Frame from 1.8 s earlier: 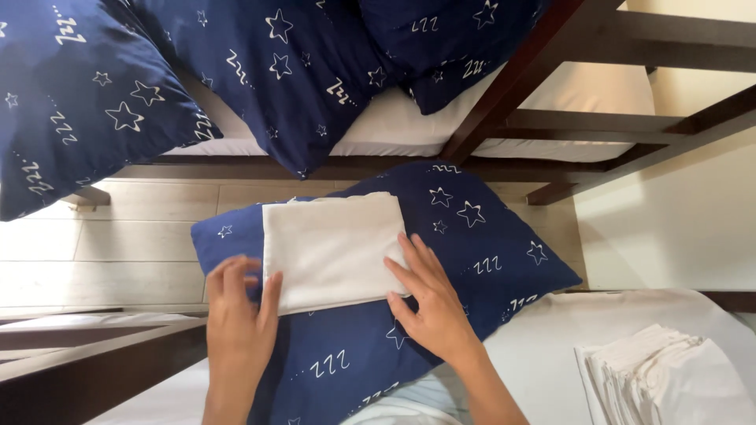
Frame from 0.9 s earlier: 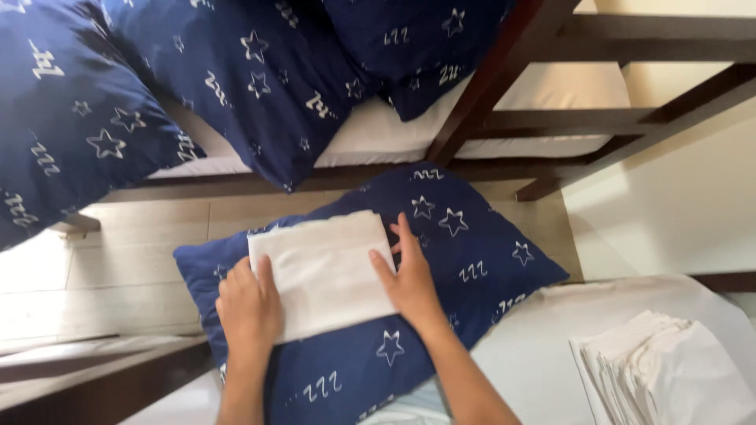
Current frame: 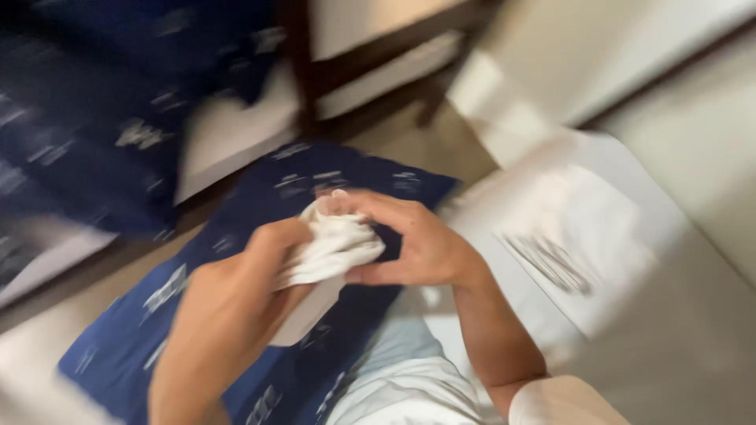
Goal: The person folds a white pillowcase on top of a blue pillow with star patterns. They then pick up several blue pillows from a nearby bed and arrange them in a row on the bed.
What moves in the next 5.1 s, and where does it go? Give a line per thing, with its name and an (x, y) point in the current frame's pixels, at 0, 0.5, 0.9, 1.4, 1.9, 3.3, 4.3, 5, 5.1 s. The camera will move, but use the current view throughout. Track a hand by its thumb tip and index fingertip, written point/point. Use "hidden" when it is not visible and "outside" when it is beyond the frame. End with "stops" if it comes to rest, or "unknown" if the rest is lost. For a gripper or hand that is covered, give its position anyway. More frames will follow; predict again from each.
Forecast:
folded white pillowcase: (325, 257) (452, 236) (621, 175) (561, 197) (549, 195) hidden hidden hidden hidden
left hand: (313, 277)/(301, 230) (449, 244)/(448, 185) (432, 211)/(418, 166) (411, 214)/(398, 177) (412, 221)/(401, 183) outside outside outside outside
right hand: (354, 284)/(334, 214) (467, 256)/(475, 218) (690, 171)/(689, 161) (585, 199)/(593, 195) (566, 199)/(606, 192) outside outside outside outside

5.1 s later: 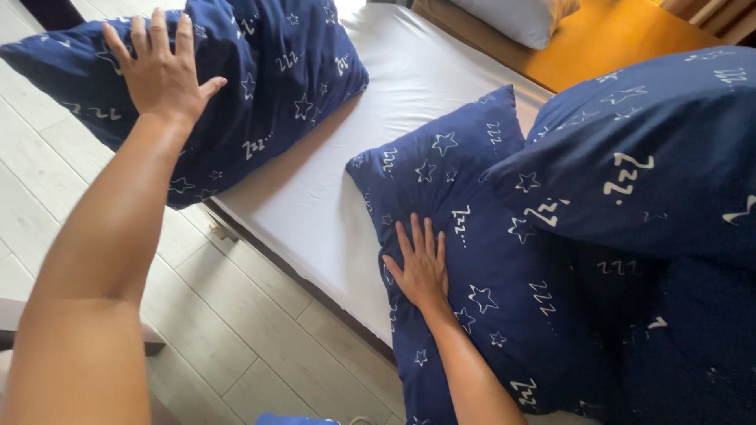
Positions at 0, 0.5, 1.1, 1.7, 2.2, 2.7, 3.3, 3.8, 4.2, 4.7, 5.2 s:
blue star-patterned pillow: (213, 94) (314, 54) stops
blue star-patterned pillow: (632, 153) (632, 153) (597, 120) (529, 130) (474, 115) (327, 94) (320, 103) (375, 128) stops
blue star-patterned pillow: (478, 254) (478, 254) (478, 254) (478, 254) (478, 254) (478, 254) (478, 254) (510, 231) (506, 221) (470, 187) (439, 167)
left hand: (223, 81)/(180, 22) (609, 216)/(620, 95) (466, 190)/(461, 153) (407, 136)/(372, 100) (403, 19)/outside (285, 65)/(296, 45) (254, 62)/(252, 37) (444, 208)/(428, 162) (416, 200)/(409, 186) (444, 198)/(421, 142) (418, 109)/(424, 74)
right hand: (385, 257)/(400, 221) (389, 250)/(409, 218) (572, 246)/(564, 217) (489, 228)/(508, 206) (470, 240)/(498, 215) (469, 242)/(495, 218) (465, 241)/(492, 218) (543, 283)/(593, 272) (475, 284)/(511, 248) (351, 265)/(363, 221) (410, 260)/(453, 228)

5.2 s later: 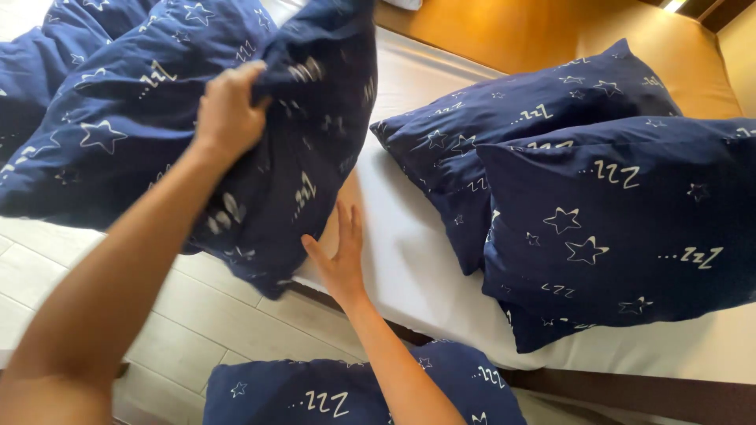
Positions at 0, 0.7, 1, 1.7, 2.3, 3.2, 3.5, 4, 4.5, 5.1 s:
blue star-patterned pillow: (289, 148) (300, 157) (286, 165) (294, 187) stops
blue star-patterned pillow: (614, 224) (614, 224) (614, 224) (682, 222) (738, 283) (427, 198) (426, 210) (419, 203) (437, 241) (437, 241)
blue star-patterned pillow: (514, 116) (514, 116) (514, 116) (514, 116) (514, 116) (574, 149) (617, 175) (576, 239) (528, 219) (450, 222)
left hand: (270, 97)/(263, 62) (265, 100)/(259, 74) (235, 138)/(202, 107) (619, 228)/(616, 142) (523, 302)/(543, 245) (364, 259)/(308, 203) (338, 237)/(329, 196) (366, 235)/(358, 190) (486, 257)/(433, 190) (373, 143)/(350, 35)
right hand: (301, 241)/(336, 202) (323, 243)/(341, 212) (291, 267)/(310, 226) (559, 327)/(570, 318) (574, 318)/(589, 305) (501, 207)/(520, 202) (660, 203)/(679, 214) (436, 341)/(448, 335) (550, 287)/(553, 274) (530, 264)/(537, 232)

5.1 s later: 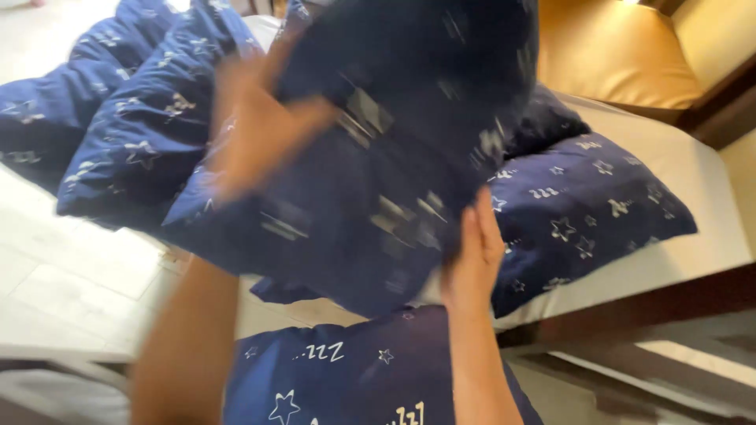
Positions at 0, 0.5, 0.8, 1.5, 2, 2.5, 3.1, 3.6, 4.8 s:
blue star-patterned pillow: (350, 150) (350, 150) (341, 156) (365, 168) (349, 176) (339, 154) (337, 154) (342, 157) (339, 174)
blue star-patterned pillow: (378, 159) (157, 141) (168, 130) (222, 143) stops
blue star-patterned pillow: (546, 118) (546, 118) (546, 118) (546, 118) (546, 118) (546, 118) (490, 120) (532, 136) (480, 184)
blue star-patterned pillow: (579, 213) (579, 213) (579, 213) (579, 213) (610, 217) (588, 217) stops
left hand: (322, 111)/(296, 26) (98, 89)/(60, 47) (251, 141)/(197, 73) (412, 285)/(407, 243) (382, 281)/(391, 241) (350, 252)/(367, 221) (348, 254)/(362, 223) (343, 253)/(353, 225) (418, 228)/(401, 194)
right hand: (464, 211)/(472, 187) (297, 232)/(300, 198) (302, 292)/(322, 222) (487, 264)/(480, 270) (527, 274)/(530, 276) (442, 231)/(441, 233) (467, 169)/(460, 166) (596, 159)/(596, 140) (516, 292)/(505, 286)

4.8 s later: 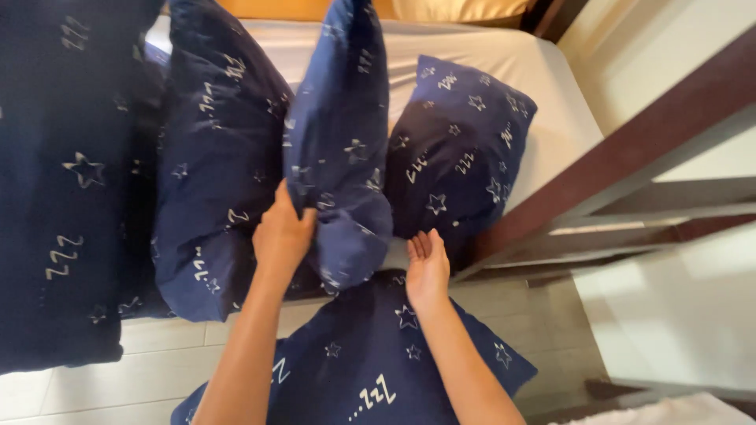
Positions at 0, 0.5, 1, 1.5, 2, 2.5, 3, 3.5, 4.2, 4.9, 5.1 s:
blue star-patterned pillow: (360, 366) (360, 366) (360, 366) (360, 366) (360, 366) outside outside outside stops
blue star-patterned pillow: (339, 148) (331, 162) (334, 182) (325, 255) (300, 354) stops
blue star-patterned pillow: (458, 153) (458, 143) (446, 169) (436, 225) (429, 234) (427, 236) (427, 236) (441, 222) (395, 148) (449, 180) (443, 185)
left hand: (313, 209)/(283, 180) (276, 233)/(267, 221) (273, 238)/(273, 218) (318, 246)/(276, 212) (319, 328)/(290, 287) (278, 417)/(246, 376) (256, 420)/(224, 379) (422, 260)/(398, 231) (345, 168)/(335, 172) (325, 308)/(300, 265) (258, 302)/(206, 283)
right hand: (431, 233)/(422, 231) (447, 191)/(458, 183) (439, 255)/(443, 245) (454, 275)/(450, 252) (397, 313)/(426, 286) (353, 396)/(362, 358) (436, 408)/(439, 371) (430, 295)/(444, 266) (401, 236)/(429, 212) (415, 280)/(452, 250) (416, 291)/(440, 272)

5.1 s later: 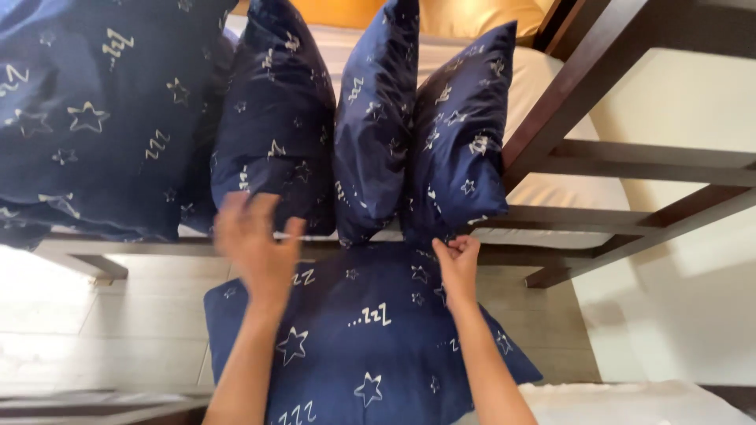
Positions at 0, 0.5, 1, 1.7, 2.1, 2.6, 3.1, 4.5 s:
blue star-patterned pillow: (272, 124) (299, 128) (310, 129) (294, 136) stops
blue star-patterned pillow: (104, 112) (104, 112) (104, 112) (104, 112) (63, 99) (164, 230) (351, 248) (361, 275)
left hand: (301, 224)/(265, 198) (315, 169)/(309, 142) (309, 177)/(306, 164) (169, 169)/(100, 213) (121, 114)/(121, 116) (163, 341)/(127, 318) (220, 316)/(160, 293) (495, 383)/(493, 316)
right hand: (430, 242)/(452, 230) (388, 190)/(388, 182) (380, 205)/(377, 191) (419, 255)/(423, 248) (359, 257)/(358, 255) (384, 130)/(360, 126) (437, 351)/(453, 332) (514, 290)/(529, 261)

